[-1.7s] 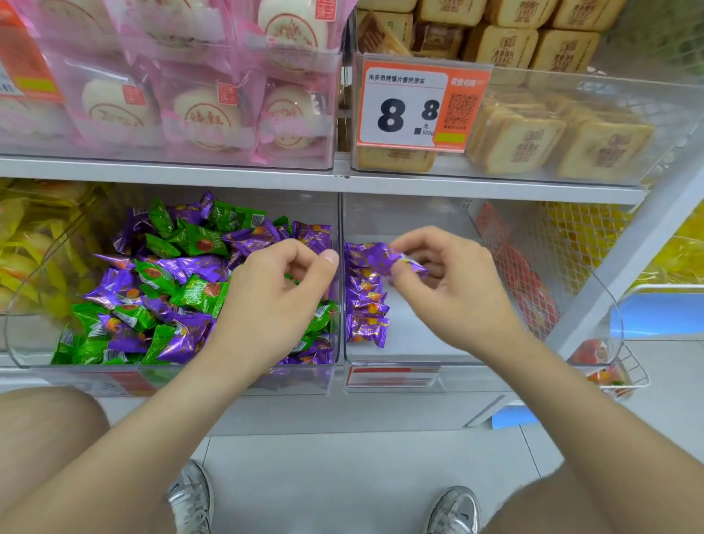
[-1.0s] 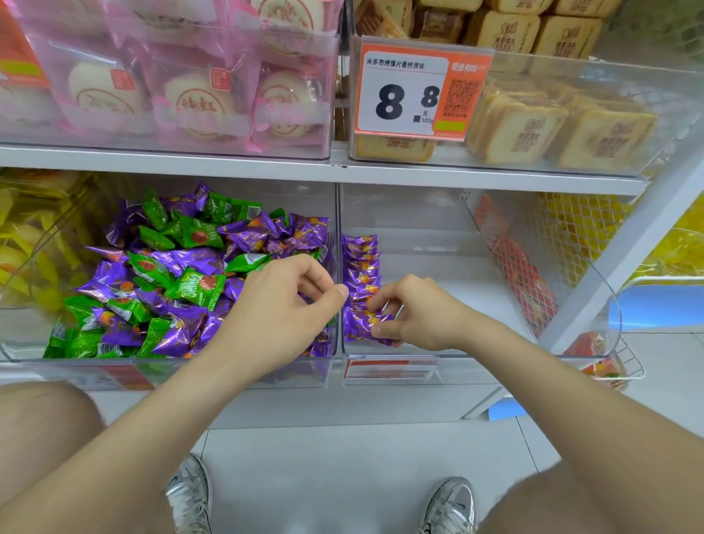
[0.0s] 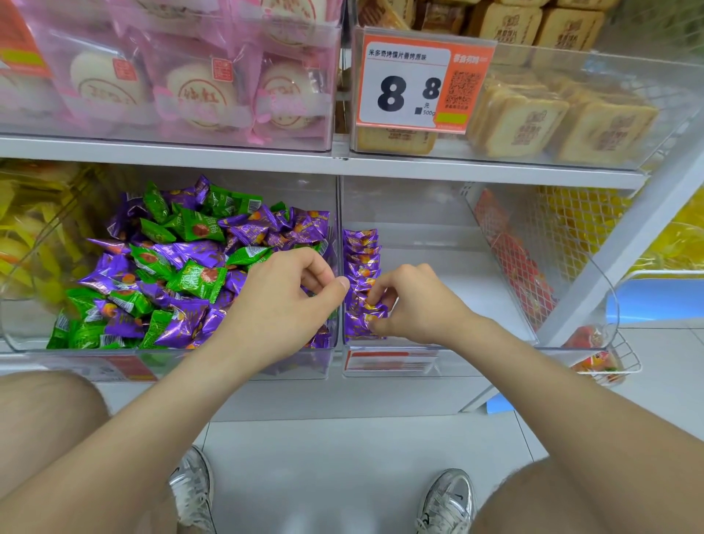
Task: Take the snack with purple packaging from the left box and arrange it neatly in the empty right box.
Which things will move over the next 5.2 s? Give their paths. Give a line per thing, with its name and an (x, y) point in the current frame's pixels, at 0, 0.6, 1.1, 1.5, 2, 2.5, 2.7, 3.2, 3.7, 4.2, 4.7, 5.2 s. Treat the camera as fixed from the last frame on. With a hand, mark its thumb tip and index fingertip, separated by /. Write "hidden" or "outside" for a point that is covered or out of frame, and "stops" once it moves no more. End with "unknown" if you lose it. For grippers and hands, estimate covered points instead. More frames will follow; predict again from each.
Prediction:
purple snack packet: hidden hidden hidden hidden hidden hidden (256, 221) (263, 233) (370, 274) (370, 335) stops
purple snack packet: hidden hidden hidden hidden hidden hidden hidden (188, 235) (304, 267) (326, 264) stops
left hand: (346, 278)/(333, 292) (345, 277)/(332, 291) (346, 278)/(333, 292) (347, 277)/(333, 292) (220, 298)/(234, 253) (227, 261)/(205, 243) (233, 264)/(210, 247) (187, 245)/(208, 231) (311, 235)/(329, 255) (316, 259)/(324, 241) (312, 256)/(321, 248) (318, 257)/(327, 247)
right hand: (371, 323)/(371, 308) (365, 333)/(369, 313) (367, 332)/(369, 306) (363, 333)/(368, 304) (333, 277)/(317, 272) (269, 224)/(268, 208) (256, 235)/(255, 214) (257, 233)/(262, 238) (385, 288)/(390, 272) (392, 338)/(385, 329) (379, 339)/(381, 324) (386, 333)/(387, 325)

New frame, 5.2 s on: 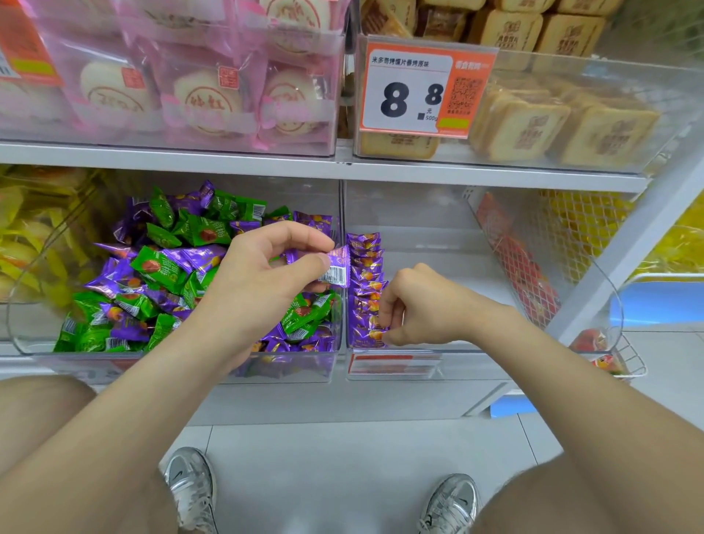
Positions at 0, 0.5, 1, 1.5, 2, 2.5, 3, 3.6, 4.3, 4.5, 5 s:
purple snack packet: (330, 266) (329, 267) (366, 280) (389, 335) (370, 339) stops
purple snack packet: hidden hidden hidden hidden hidden hidden hidden (294, 307) (336, 260) (351, 269) (400, 303)
purple snack packet: hidden hidden hidden hidden hidden hidden hidden (253, 284) (289, 264) (310, 269) (329, 260)
left hand: (322, 261)/(331, 251) (323, 262)/(332, 250) (352, 266)/(350, 256) (341, 287)/(350, 288) (340, 286)/(353, 289) (264, 281)/(288, 268) (264, 349)/(270, 313) (288, 293)/(285, 289) (324, 280)/(324, 250) (333, 270)/(341, 259) (342, 262)/(368, 250)
right hand: (389, 336)/(390, 328) (387, 337)/(390, 326) (368, 299)/(372, 261) (407, 342)/(397, 325) (404, 340)/(394, 337) (386, 280)/(395, 297) (335, 297)/(344, 310) (313, 298)/(296, 270) (357, 248)/(343, 240) (372, 263)/(359, 257) (402, 300)/(403, 288)

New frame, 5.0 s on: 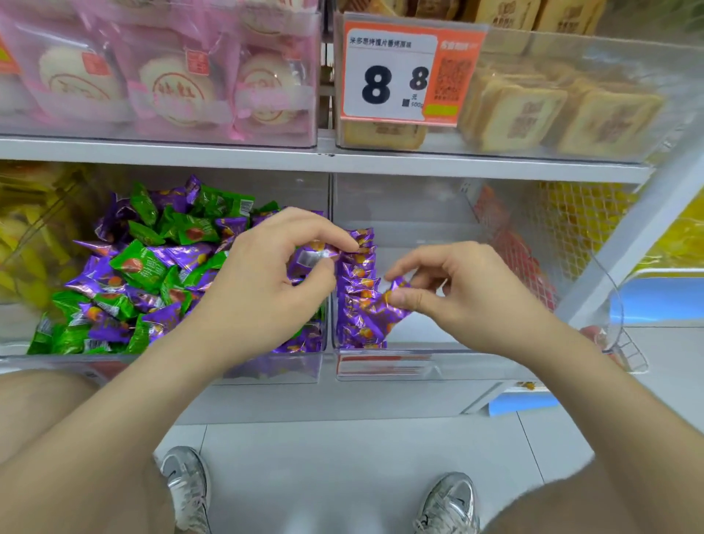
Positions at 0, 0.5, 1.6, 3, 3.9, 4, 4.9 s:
purple snack packet: (388, 302) (364, 337) (389, 243) (391, 236) stops
purple snack packet: (311, 257) (311, 262) (330, 230) (405, 246) (392, 251) stops
left hand: (326, 259)/(353, 246) (321, 266)/(348, 257) (338, 220)/(336, 205) (331, 234)/(341, 223) (310, 228)/(318, 212) (279, 239)/(297, 219) (203, 331)/(204, 275)
right hand: (390, 298)/(391, 285) (389, 346)/(382, 342) (400, 238)/(398, 233) (411, 248)/(413, 241) (410, 243)/(409, 234) (412, 232)/(402, 232) (250, 279)/(258, 262)

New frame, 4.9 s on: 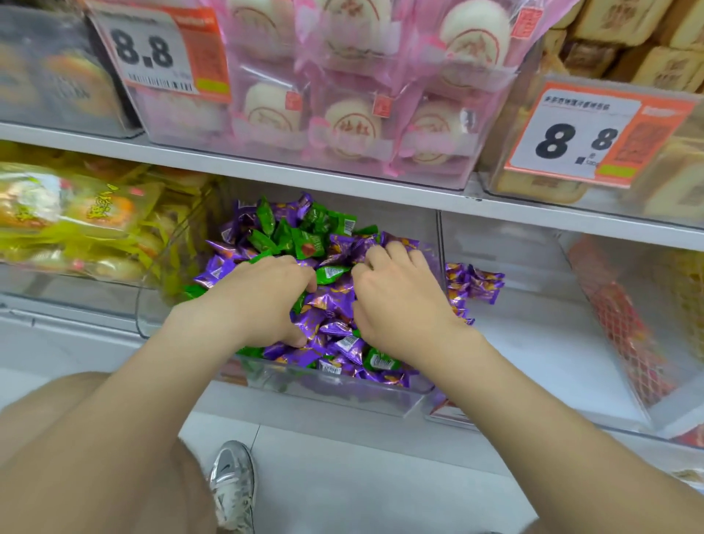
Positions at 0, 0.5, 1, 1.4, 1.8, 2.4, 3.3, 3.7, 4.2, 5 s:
purple snack packet: hidden (345, 279) (422, 277) (460, 280) (523, 281) (488, 295) (492, 297) stops
purple snack packet: hidden hidden (367, 272) (412, 267) (447, 283) (452, 282) (500, 289) (519, 309) (495, 310) hidden
left hand: (306, 344)/(311, 290) (321, 309)/(303, 302) (369, 287)/(383, 260) (433, 264)/(433, 270) (451, 293)/(486, 265) (453, 288)/(449, 255) (491, 312)/(496, 271) (456, 297)/(458, 278) (457, 294)/(460, 276) (315, 304)/(338, 295)
right hand: (356, 302)/(365, 287) (349, 277)/(349, 274) (420, 285)/(425, 244) (463, 299)/(470, 262) (532, 280)/(536, 277) (495, 298)/(493, 294) (520, 297)/(517, 293) (540, 318)/(527, 303) (511, 314)/(509, 309) (454, 327)/(428, 320)

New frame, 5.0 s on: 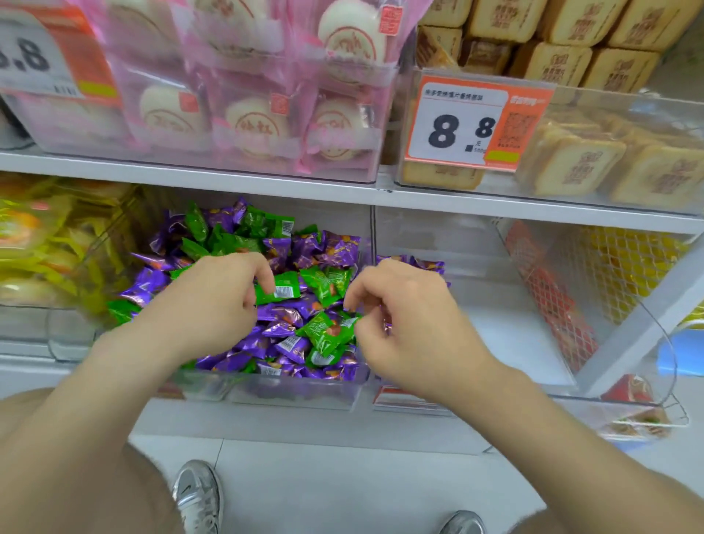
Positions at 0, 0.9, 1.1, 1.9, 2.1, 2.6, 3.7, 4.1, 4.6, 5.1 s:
purple snack packet: hidden (272, 312) (283, 299) (330, 293) (370, 266) (447, 305) (437, 305) stops
purple snack packet: hidden hidden hidden (307, 314) (341, 295) (416, 307) (418, 300) (452, 285) (443, 321) (430, 317)
purple snack packet: hidden hidden hidden (287, 284) (307, 275) (393, 283) (391, 279) (392, 275) (404, 297) (406, 298)
left hand: (246, 307)/(269, 296) (231, 356)/(250, 316) (241, 357)/(252, 299) (305, 293)/(292, 267) (328, 279)/(309, 254) (408, 295)/(394, 262) (405, 289)/(391, 260) (404, 284)/(399, 256) (405, 302)/(406, 275) (405, 303)/(406, 274)
right hand: (376, 316)/(351, 311) (291, 326)/(277, 317) (280, 299)/(265, 293) (353, 260)/(339, 248) (406, 264)/(397, 251) (469, 305)/(459, 307) (439, 315)/(426, 277) (456, 287)/(453, 289) (457, 321)/(457, 320) (442, 319)/(450, 312)

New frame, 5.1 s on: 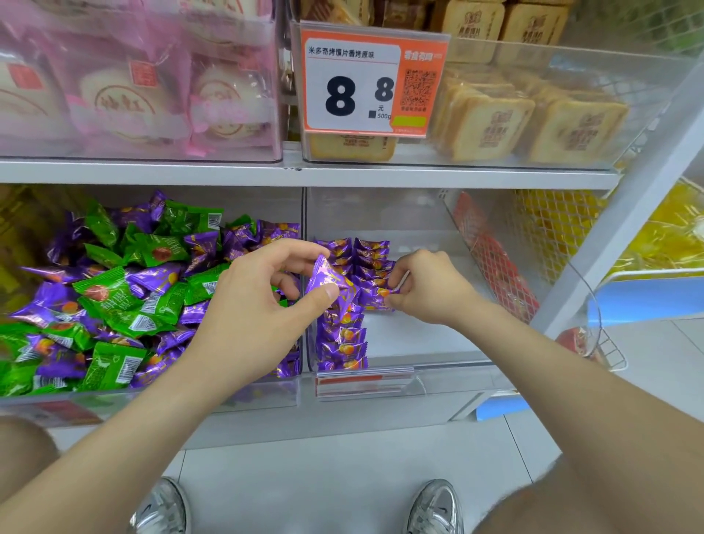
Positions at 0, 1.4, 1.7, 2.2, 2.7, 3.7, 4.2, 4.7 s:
purple snack packet: (331, 283) (386, 309) (384, 308) (383, 314) (383, 314) (383, 314) hidden hidden
purple snack packet: hidden hidden hidden hidden hidden hidden (215, 277) (262, 264)
left hand: (332, 288)/(331, 258) (323, 273)/(332, 301) (319, 274)/(329, 306) (322, 274)/(329, 310) (287, 270)/(295, 275) (165, 345)/(181, 315) (182, 329)/(200, 316) (223, 323)/(225, 317)
right hand: (389, 299)/(395, 291) (397, 316)/(394, 308) (397, 317)/(402, 306) (409, 307)/(403, 304) (400, 284)/(391, 286) (238, 335)/(218, 311) (216, 261)/(203, 240) (270, 265)/(270, 271)

